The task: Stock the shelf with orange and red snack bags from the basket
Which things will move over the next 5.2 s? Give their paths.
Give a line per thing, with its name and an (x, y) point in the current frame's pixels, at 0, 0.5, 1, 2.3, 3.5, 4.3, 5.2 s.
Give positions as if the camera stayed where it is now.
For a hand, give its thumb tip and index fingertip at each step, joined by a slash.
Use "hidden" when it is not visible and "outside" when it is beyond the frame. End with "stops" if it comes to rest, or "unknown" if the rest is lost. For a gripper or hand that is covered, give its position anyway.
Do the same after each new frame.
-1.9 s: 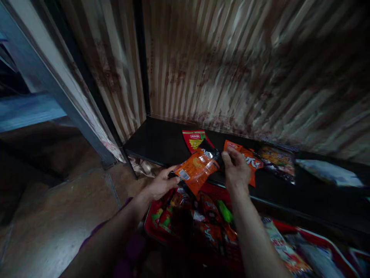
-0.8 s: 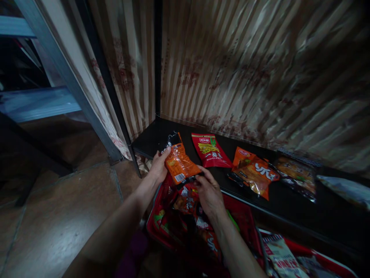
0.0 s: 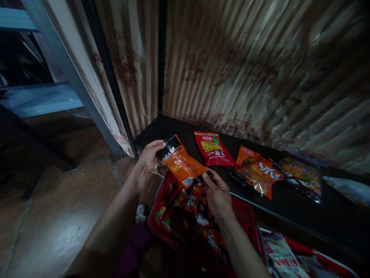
orange snack bag with black trim and white lettering: (182, 163) (184, 165) (185, 163) (207, 157) (212, 153) (210, 150) (212, 134)
left hand: (167, 144)/(165, 142) (171, 146)/(168, 146) (172, 148)/(169, 148) (201, 169)/(199, 157) (204, 171)/(203, 155) (197, 167)/(200, 147) (204, 140)/(206, 132)
right hand: (203, 173)/(204, 169) (203, 176)/(207, 163) (191, 183)/(195, 165) (213, 170)/(212, 168) (217, 169)/(218, 163) (214, 168)/(219, 158) (214, 144)/(218, 143)

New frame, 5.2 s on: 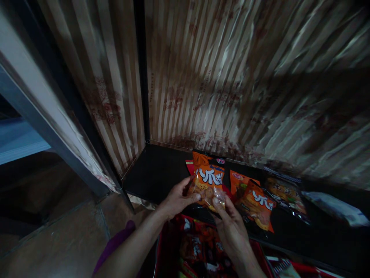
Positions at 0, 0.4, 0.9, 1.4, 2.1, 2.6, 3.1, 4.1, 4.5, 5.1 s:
orange snack bag with black trim and white lettering: (208, 181) (170, 196) (182, 181) (163, 166) (163, 177) (162, 179) (162, 175) (166, 172) (171, 181) (172, 175)
left hand: (203, 196)/(201, 176) (169, 212)/(171, 183) (176, 192)/(175, 178) (164, 175)/(160, 164) (159, 165)/(157, 163) (156, 164)/(158, 164) (163, 171)/(161, 164) (165, 178)/(164, 163) (168, 185)/(170, 168) (168, 185)/(169, 166)
right hand: (214, 195)/(214, 187) (178, 209)/(184, 193) (187, 192)/(190, 184) (168, 183)/(174, 180) (172, 190)/(177, 190) (169, 193)/(173, 190) (176, 188)/(178, 188) (180, 187)/(181, 187) (188, 163)/(189, 162) (185, 157)/(188, 158)

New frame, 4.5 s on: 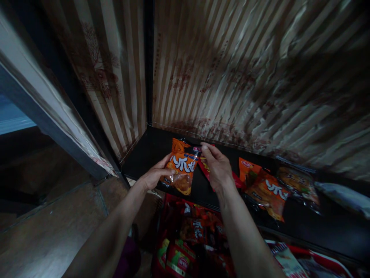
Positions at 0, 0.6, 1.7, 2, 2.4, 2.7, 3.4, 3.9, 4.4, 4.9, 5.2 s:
orange snack bag with black trim and white lettering: (183, 167) (182, 161) (165, 127) (161, 129) (160, 130) (160, 130) (160, 133) stops
orange snack bag with black trim and white lettering: (269, 195) (269, 195) (269, 195) (269, 195) (269, 195) (269, 195) (269, 195) (265, 192) (203, 186) (201, 194) (202, 209)
left hand: (177, 172)/(178, 153) (177, 171)/(176, 151) (160, 133)/(158, 128) (155, 135)/(153, 130) (153, 136)/(152, 131) (153, 136)/(151, 131) (192, 176)/(202, 175) (211, 242)/(218, 245) (206, 190)/(204, 175) (203, 196)/(201, 180) (202, 175)/(201, 177)
right hand: (202, 146)/(202, 146) (197, 141)/(199, 142) (167, 136)/(171, 129) (163, 137)/(166, 130) (162, 138)/(165, 130) (162, 138)/(165, 130) (245, 216)/(240, 205) (269, 201)/(291, 201) (221, 208)/(221, 191) (218, 175)/(217, 176) (215, 177)/(212, 176)

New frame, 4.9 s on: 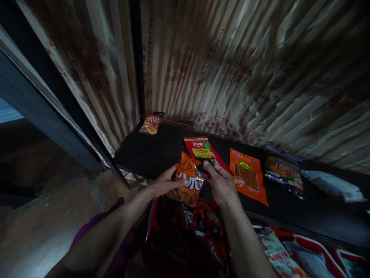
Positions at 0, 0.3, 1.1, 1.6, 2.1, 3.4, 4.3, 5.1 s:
orange snack bag with black trim and white lettering: (188, 181) (189, 195) (179, 160) (189, 157) (193, 156) (188, 158) (182, 163) (183, 165)
left hand: (188, 181)/(189, 167) (187, 161)/(187, 163) (163, 136)/(167, 141) (182, 150)/(185, 144) (189, 168)/(186, 148) (180, 154)/(182, 148) (172, 150)/(172, 149) (171, 152)/(169, 151)
right hand: (203, 161)/(204, 163) (200, 163)/(199, 163) (184, 181)/(190, 184) (191, 182)/(198, 183) (195, 181)/(203, 183) (191, 184)/(200, 186) (186, 187)/(190, 182) (199, 183)/(201, 185)

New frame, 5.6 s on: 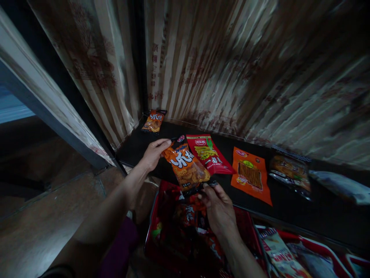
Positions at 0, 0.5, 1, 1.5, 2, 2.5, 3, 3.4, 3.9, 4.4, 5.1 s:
orange snack bag with black trim and white lettering: (186, 165) (183, 167) (186, 166) (187, 166) (206, 162) (202, 161) (192, 157) (196, 162) (192, 162) (190, 162) (189, 170)
left hand: (171, 142)/(171, 142) (173, 143)/(172, 145) (171, 141)/(170, 143) (172, 140)/(172, 143) (186, 146)/(182, 141) (195, 155)/(196, 148) (189, 154)/(182, 143) (189, 152)/(187, 146) (185, 148)/(182, 149) (180, 147)/(179, 147) (178, 145)/(173, 145)
right hand: (203, 183)/(205, 182) (206, 182)/(208, 178) (212, 183)/(216, 182) (209, 182)/(213, 181) (227, 183)/(229, 181) (204, 191)/(195, 185) (208, 180)/(207, 185) (206, 184)/(209, 184) (202, 184)/(205, 185) (205, 182)/(207, 179) (212, 181)/(212, 179)

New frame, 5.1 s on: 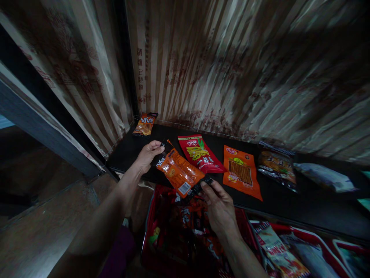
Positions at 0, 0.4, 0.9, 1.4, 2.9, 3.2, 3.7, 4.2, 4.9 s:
orange snack bag with black trim and white lettering: (180, 171) (184, 174) (185, 173) (190, 166) (181, 155) (175, 148) (156, 136) (141, 129) (142, 131)
left hand: (167, 148)/(163, 148) (169, 150)/(167, 150) (168, 156)/(169, 151) (164, 143)/(173, 150) (170, 169)/(170, 151) (163, 160)/(164, 145) (144, 149)/(145, 136) (133, 142)/(131, 131) (135, 145)/(134, 133)
right hand: (201, 182)/(203, 179) (207, 182)/(211, 177) (209, 184)/(205, 174) (203, 185)/(204, 171) (184, 172)/(185, 167) (175, 165)/(179, 160) (156, 149)/(158, 148) (142, 137)/(144, 137) (144, 142)/(146, 141)

